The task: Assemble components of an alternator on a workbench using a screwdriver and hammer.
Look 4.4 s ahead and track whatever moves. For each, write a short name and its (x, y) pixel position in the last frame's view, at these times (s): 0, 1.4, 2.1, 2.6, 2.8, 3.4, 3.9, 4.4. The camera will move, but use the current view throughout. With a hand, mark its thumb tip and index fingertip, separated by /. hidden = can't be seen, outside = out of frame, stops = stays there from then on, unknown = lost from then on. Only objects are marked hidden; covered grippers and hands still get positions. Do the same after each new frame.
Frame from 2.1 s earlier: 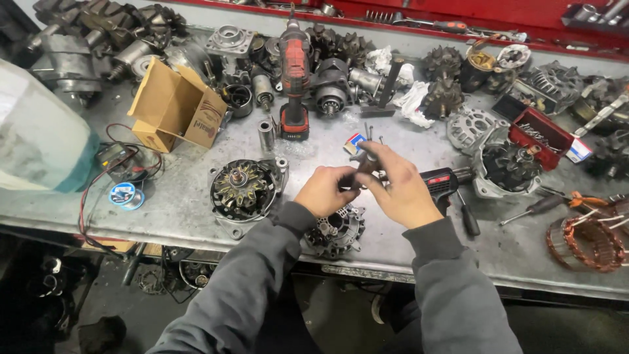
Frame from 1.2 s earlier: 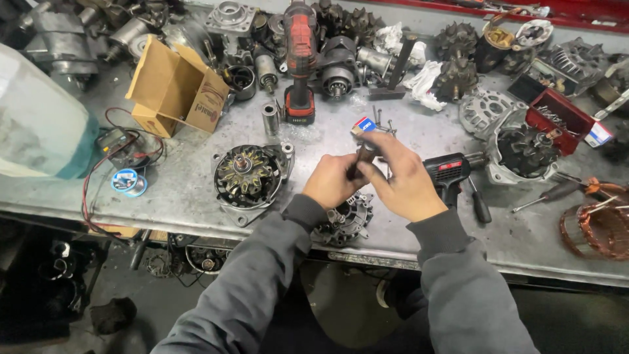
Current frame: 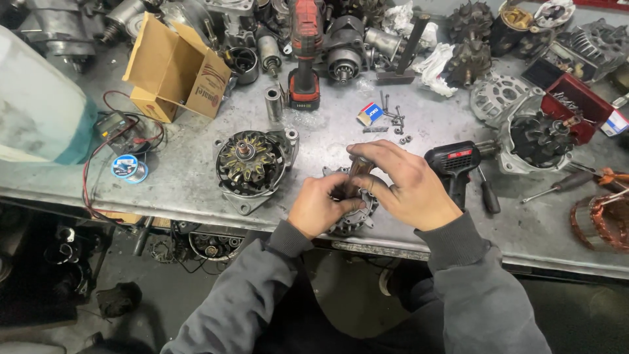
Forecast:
wooden-handled screwdriver: (357, 174) (361, 182) (354, 181) (356, 188) (347, 187) (347, 192) (358, 192) (357, 187)
left hand: (364, 205)/(351, 190) (358, 211)/(354, 186) (351, 209)/(351, 193) (354, 215)/(348, 191) (350, 211)/(347, 189) (355, 212)/(350, 195) (352, 212)/(353, 195) (359, 213)/(354, 198)
right hand: (359, 183)/(354, 152) (352, 194)/(352, 160) (348, 194)/(341, 164) (346, 194)/(350, 168) (349, 196)/(342, 168) (352, 197)/(344, 170) (349, 201)/(360, 170) (360, 196)/(357, 166)

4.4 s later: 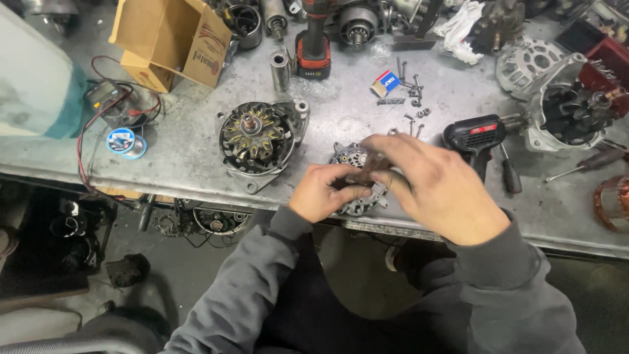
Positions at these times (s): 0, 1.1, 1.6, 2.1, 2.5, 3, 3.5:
wooden-handled screwdriver: (371, 167) (358, 168) (359, 172) (362, 177) (359, 179) (366, 175) (374, 160)
alternator rear housing with rectifier: (358, 180) (351, 180) (348, 186) (346, 186) (348, 182) (353, 192) (363, 188)
left hand: (367, 192)/(362, 176) (368, 194)/(363, 177) (368, 192)/(362, 170) (364, 198)/(369, 180) (366, 198)/(369, 180) (362, 202)/(357, 178) (358, 225)/(346, 159)
right hand: (374, 177)/(371, 142) (363, 163)/(384, 148) (368, 162)/(398, 159) (360, 175)/(399, 169) (372, 188)/(383, 182) (370, 175)/(388, 164) (362, 178)/(368, 160)

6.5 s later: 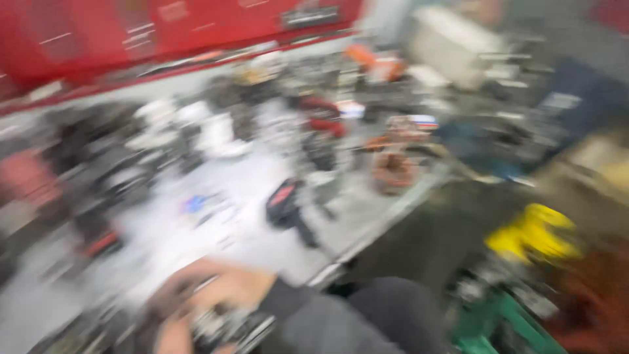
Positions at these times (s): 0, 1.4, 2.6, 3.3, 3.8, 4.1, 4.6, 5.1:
wooden-handled screwdriver: hidden (207, 286) (195, 229) (181, 239) (174, 226) (185, 231) (214, 224) (221, 228)
alternator rear housing with rectifier: hidden (203, 294) (207, 281) (205, 278) (209, 279) (207, 281) (198, 275) (205, 278)
right hand: (193, 289)/(190, 297) (216, 255)/(230, 286) (191, 188)/(197, 212) (173, 222)/(185, 235) (165, 192)/(173, 197) (201, 228)/(187, 216) (210, 227)/(224, 204) (225, 233)/(234, 211)

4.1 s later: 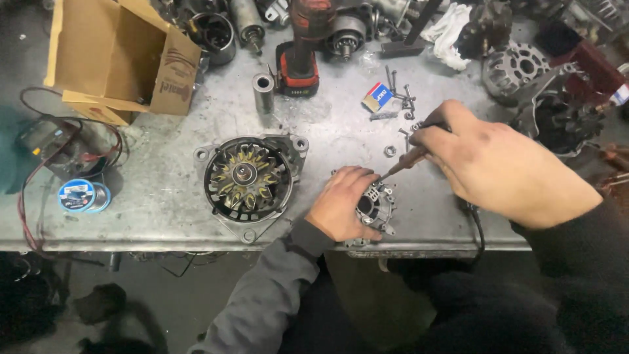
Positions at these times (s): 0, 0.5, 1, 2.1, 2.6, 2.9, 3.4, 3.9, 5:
wooden-handled screwdriver: (415, 155) (440, 165) (446, 177) (459, 241) outside outside outside outside outside
alternator rear housing with rectifier: (369, 206) (370, 197) (360, 198) (335, 345) outside outside outside outside outside
left hand: (377, 238)/(377, 176) (382, 224)/(358, 161) (349, 191)/(315, 193) (325, 336)/(295, 301) outside/(276, 334) outside/(306, 335) outside/(301, 326) outside/(310, 330) outside/(315, 331)
right hand: (437, 165)/(431, 141) (435, 167)/(467, 150) (449, 186)/(474, 168) (497, 271)/(463, 255) outside outside outside outside outside

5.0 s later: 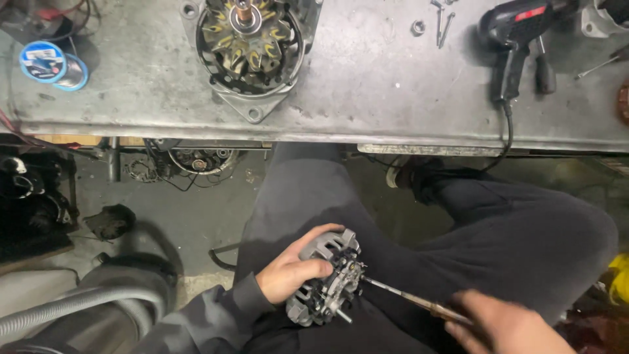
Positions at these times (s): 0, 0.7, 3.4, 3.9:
wooden-handled screwdriver: (429, 307) (418, 297) (434, 323) (428, 295)
alternator rear housing with rectifier: (327, 277) (329, 267) (328, 268) (329, 261)
left hand: (327, 268)/(344, 228) (335, 263)/(345, 228) (332, 274)/(334, 216) (324, 261)/(331, 212)
right hand: (454, 328)/(453, 299) (427, 302)/(434, 315) (492, 336)/(488, 312) (454, 317)/(450, 287)

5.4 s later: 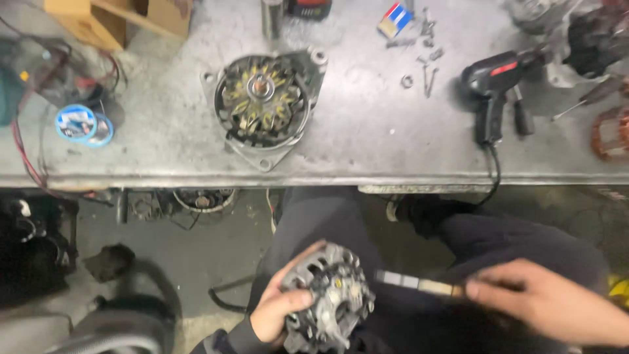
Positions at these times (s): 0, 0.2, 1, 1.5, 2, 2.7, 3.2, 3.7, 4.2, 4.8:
wooden-handled screwdriver: (452, 290) (473, 155) (437, 98) (450, 103) stops
alternator rear housing with rectifier: (327, 300) (359, 204) (369, 138) (382, 139) (381, 139) (382, 140) stops
left hand: (306, 295)/(326, 244) (334, 187)/(350, 148) (337, 114)/(328, 106) (359, 164)/(349, 141) (361, 167)/(355, 146) (362, 167)/(354, 146) (362, 170)/(354, 146) (374, 175)/(356, 146) (371, 173)/(356, 149) (361, 154)/(352, 150)
right hand: (471, 296)/(473, 305) (480, 172)/(473, 153) (429, 123)/(440, 103) (416, 161)/(427, 122) (412, 156)/(423, 127) stops

